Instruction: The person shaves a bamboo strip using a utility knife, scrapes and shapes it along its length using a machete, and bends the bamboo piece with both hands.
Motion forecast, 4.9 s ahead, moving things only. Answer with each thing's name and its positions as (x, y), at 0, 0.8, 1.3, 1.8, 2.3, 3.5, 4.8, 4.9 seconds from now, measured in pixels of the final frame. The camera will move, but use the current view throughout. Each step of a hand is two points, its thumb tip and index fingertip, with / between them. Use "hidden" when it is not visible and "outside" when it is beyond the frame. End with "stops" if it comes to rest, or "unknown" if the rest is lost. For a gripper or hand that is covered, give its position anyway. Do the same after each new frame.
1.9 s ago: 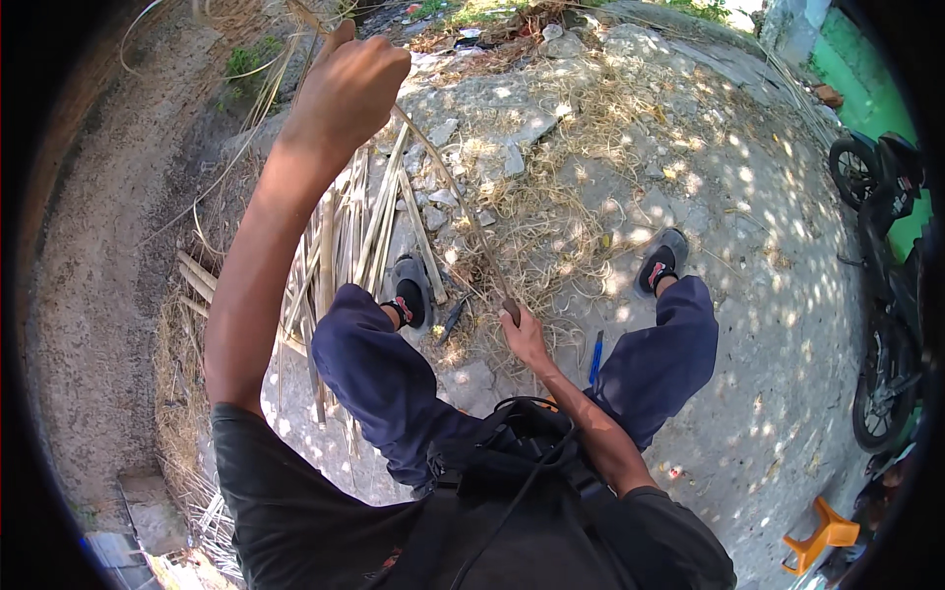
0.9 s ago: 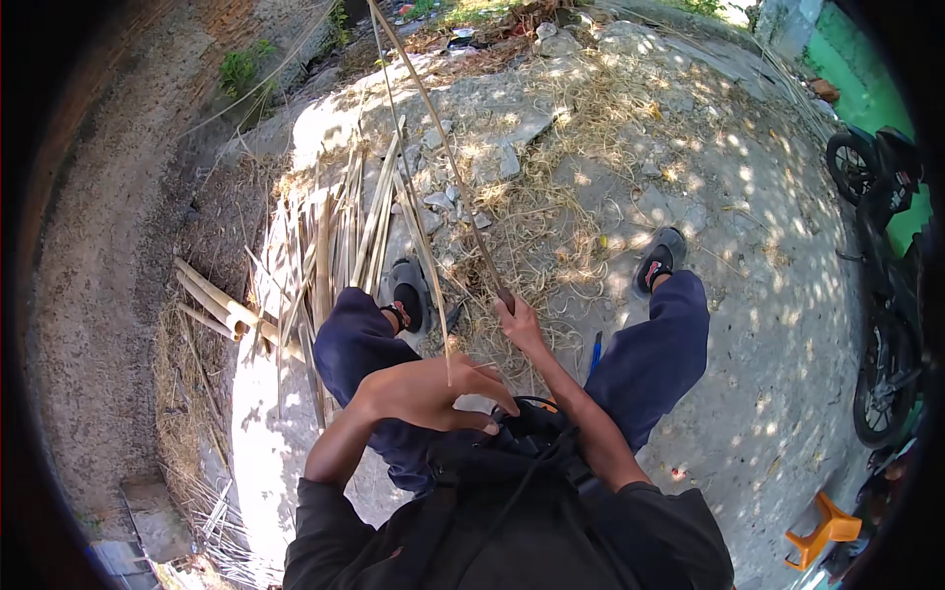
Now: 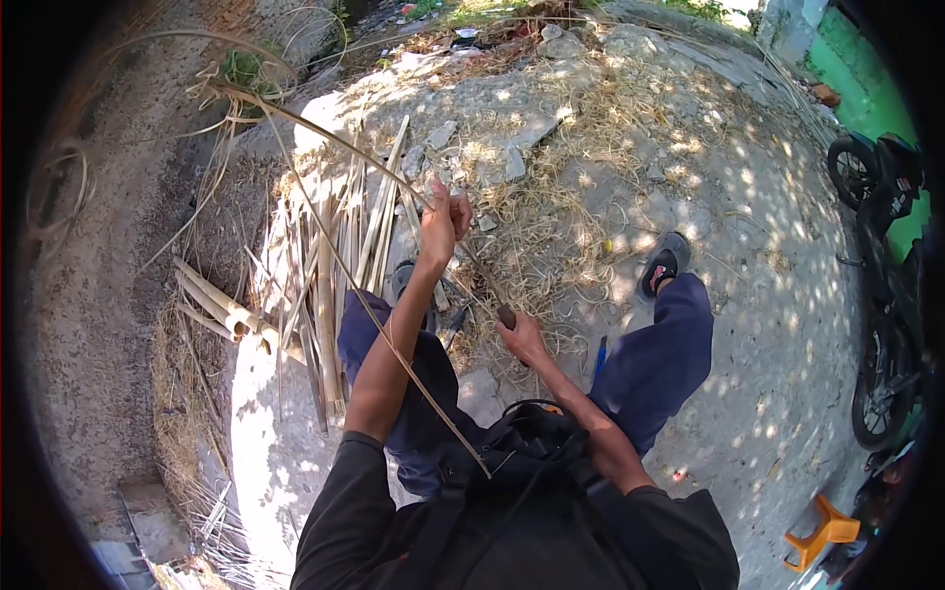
machete with wooden handle: (492, 291) (487, 292) (497, 286) (496, 299) (498, 290) (498, 309) (509, 320) (508, 327)
left hand: (432, 182)/(456, 227) (424, 194)/(453, 237) (440, 194)/(465, 239) (433, 189)/(460, 235) (440, 186)/(469, 232) (413, 190)/(442, 235) stops
right hand: (497, 324)/(507, 320) (491, 320)/(499, 315) (496, 318)/(496, 325) (500, 324)/(507, 322) (497, 327)/(497, 337) (496, 339)/(501, 347) (512, 348)/(521, 350) (511, 356)/(521, 352)

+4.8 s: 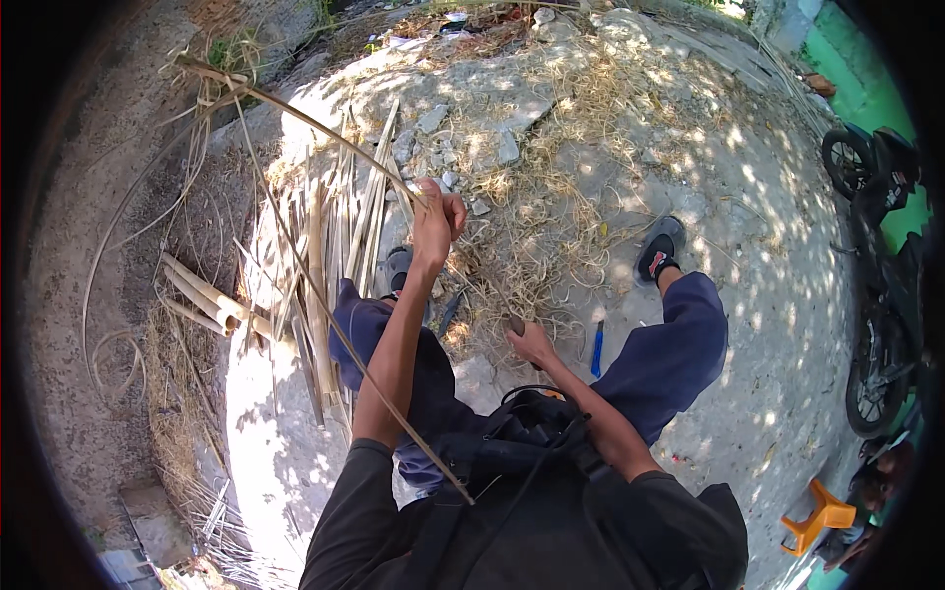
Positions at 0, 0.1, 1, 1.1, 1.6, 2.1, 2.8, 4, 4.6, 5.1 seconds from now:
long thin bamboo strip: (393, 177) (391, 178) (392, 178) (370, 198) (365, 193) (354, 191) (379, 174) (363, 185) (363, 188) (376, 182)
machete with wooden handle: (505, 305) (505, 312) (524, 326) (513, 322) (506, 313) (503, 308) (509, 309) (519, 325) (515, 320) (522, 310)
left hand: (422, 179)/(451, 226) (414, 178)/(445, 224) (413, 167)/(444, 219) (398, 169)/(421, 221) (412, 174)/(386, 160) (389, 176)/(350, 169) (412, 174)/(402, 168) (374, 180)/(409, 184) (380, 182)/(412, 188) (391, 177)/(415, 181)
right hand: (509, 334)/(518, 335) (508, 341)/(519, 337) (521, 353)/(530, 348) (513, 350)/(521, 343) (506, 341)/(515, 337) (504, 337)/(512, 337) (508, 343)/(516, 345) (522, 352)/(529, 349) stops

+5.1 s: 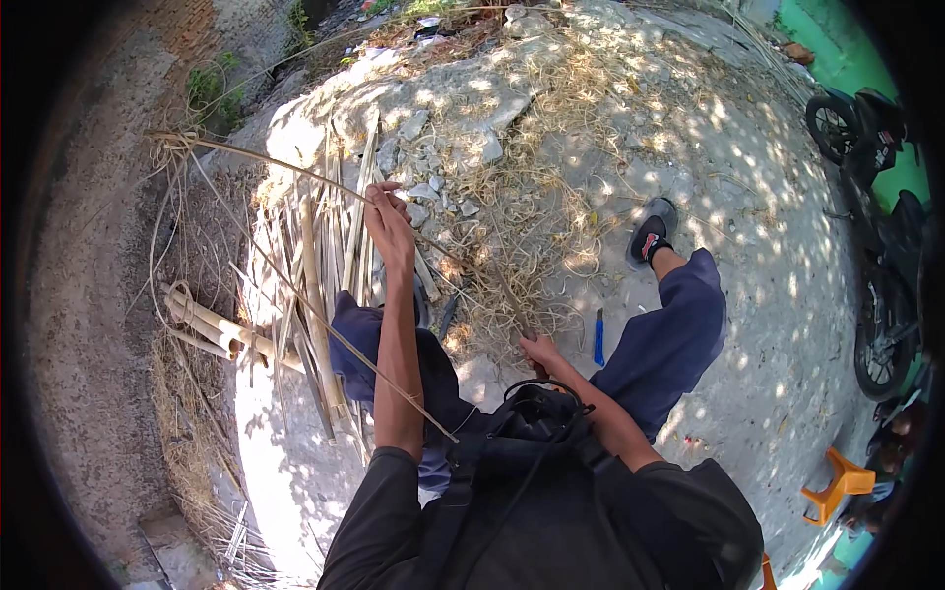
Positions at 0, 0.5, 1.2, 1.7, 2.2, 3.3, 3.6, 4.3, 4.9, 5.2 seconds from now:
long thin bamboo strip: (354, 195) (352, 168) (363, 150) (432, 83) (562, 150) (579, 190) (583, 192) (603, 172) (483, 179) (501, 182)
machete with wooden handle: (515, 307) (516, 261) (492, 206) (483, 198) (565, 148) (628, 160) (636, 153) (628, 154) (602, 187) (554, 259)
left hand: (369, 188)/(393, 190) (397, 194)/(386, 176) (408, 180)/(392, 158) (451, 175)/(417, 146) (502, 250)/(478, 228) (478, 285)/(487, 288) (483, 293)/(491, 301) (499, 268)/(500, 249) (485, 278)/(501, 284) (498, 279)/(507, 291)
right hand: (519, 342)/(524, 349) (516, 299)/(523, 308) (480, 265)/(485, 254) (468, 238)/(479, 241) (533, 188)/(532, 191) (586, 173)/(596, 181) (594, 172)/(604, 182) (588, 180)/(599, 188) (585, 210)/(584, 228) (546, 265)/(560, 255)

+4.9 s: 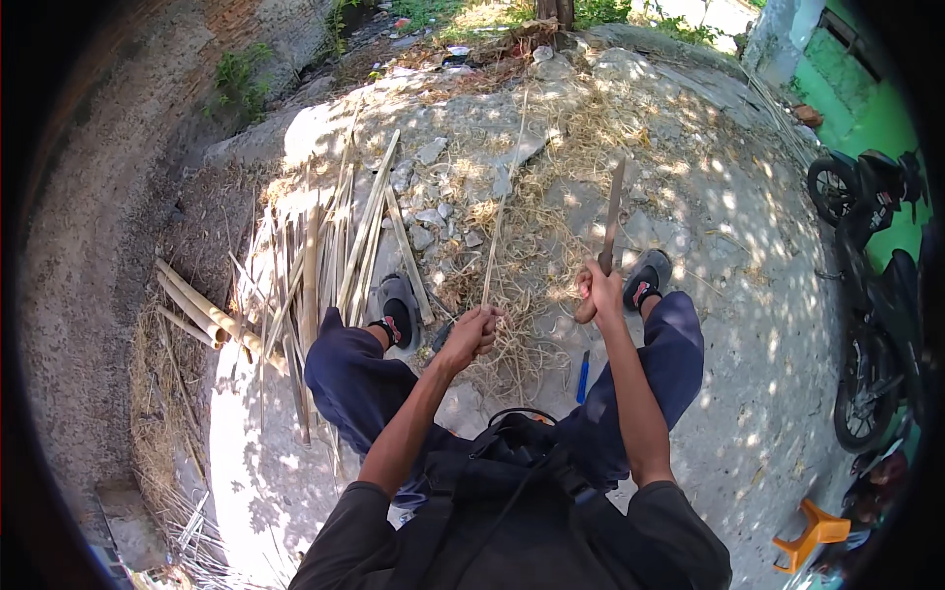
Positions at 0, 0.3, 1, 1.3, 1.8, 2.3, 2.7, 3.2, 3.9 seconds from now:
long thin bamboo strip: (501, 214) (516, 219) (533, 224) (506, 260) (475, 312) (451, 368) (447, 370) (410, 418) (439, 352)
machete with wooden handle: (610, 236) (556, 298) (521, 215) (498, 272) (522, 274) (566, 255) (589, 235) (555, 236) (508, 246)
left hand: (488, 308)/(502, 315) (500, 310)/(508, 322) (507, 319)/(506, 339) (461, 335)/(455, 346) (414, 402)/(408, 418) (335, 497)/(339, 516) (329, 509)/(337, 512) (519, 335)/(481, 291) (478, 305)/(481, 322)
right hand: (591, 256)/(588, 272) (549, 303)/(563, 295) (536, 274)/(558, 279) (528, 319)/(546, 316) (542, 314)/(556, 309) (558, 267)/(563, 282) (559, 259)/(563, 268) (528, 274)/(540, 280) (531, 290)/(539, 300)

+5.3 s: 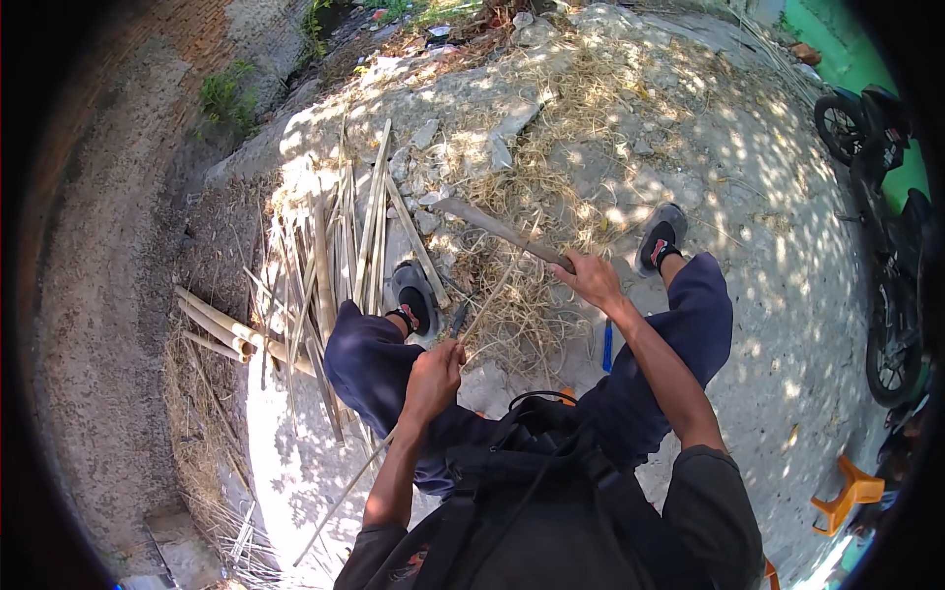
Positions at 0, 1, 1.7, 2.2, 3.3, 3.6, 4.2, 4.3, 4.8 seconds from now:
long thin bamboo strip: (413, 406) (392, 394) (398, 354) (372, 289) (410, 325) (411, 328) (397, 352) (402, 352) (396, 339)
machete with wooden handle: (517, 237) (503, 256) (522, 269) (527, 286) (558, 307) (556, 296) (529, 288) (533, 286) (545, 291)
left hand: (458, 349)/(457, 360) (445, 337)/(442, 335) (455, 289)/(446, 282) (471, 256)/(468, 259) (496, 268)/(493, 270) (489, 271)/(486, 274) (480, 295)/(478, 297) (477, 289)/(475, 291) (467, 278)/(466, 276)
right hand: (553, 268)/(570, 267) (544, 283)/(561, 284) (528, 288)/(544, 298) (531, 308)/(542, 312) (555, 318)/(560, 327) (551, 311)/(553, 329) (537, 312)/(542, 321) (541, 307)/(541, 324) (546, 305)/(546, 322)

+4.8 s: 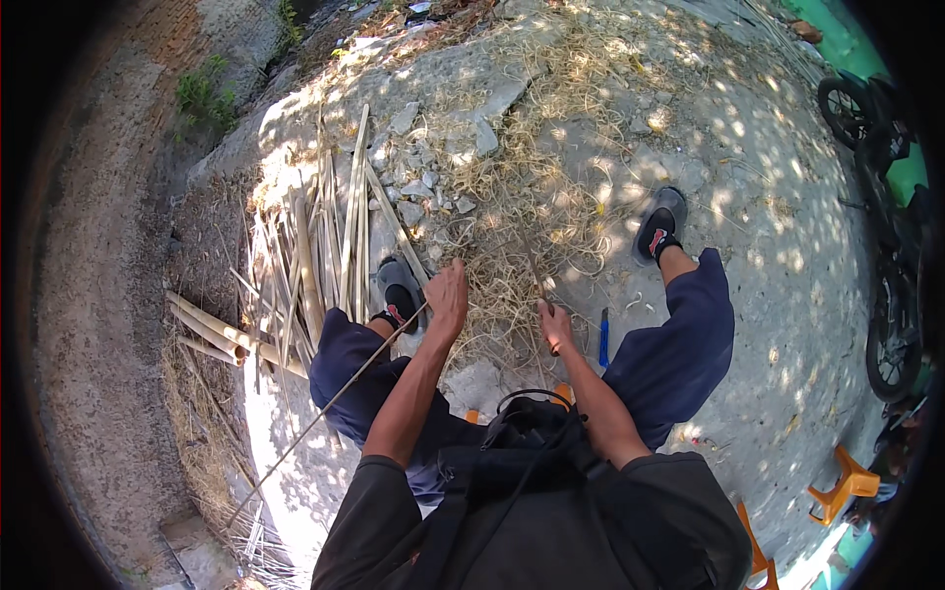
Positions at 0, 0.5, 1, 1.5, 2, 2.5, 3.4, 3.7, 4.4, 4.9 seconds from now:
long thin bamboo strip: (384, 345) (368, 330) (374, 330) (374, 328) (371, 332) (379, 336) (387, 365) (377, 329) (357, 295) (356, 288)
machete with wooden handle: (539, 285) (540, 287) (536, 289) (545, 283) (543, 289) (540, 280) (541, 299) (545, 294) (550, 301) (549, 306)
left hand: (455, 277)/(454, 275) (464, 280)/(461, 280) (471, 280)/(469, 279) (475, 282)/(473, 279) (471, 281)/(469, 279) (473, 274)/(471, 277) (476, 286)/(474, 293) (477, 279)/(476, 285) (467, 271)/(467, 276) (472, 266)/(472, 270)
right hand: (540, 300)/(541, 318) (540, 303)/(543, 321) (532, 304)/(540, 310) (542, 298)/(547, 307) (541, 304)/(545, 319) (537, 293)/(542, 299) (535, 315)/(543, 319) (540, 307)/(545, 312) (547, 311)/(551, 325) (545, 320)/(550, 330)

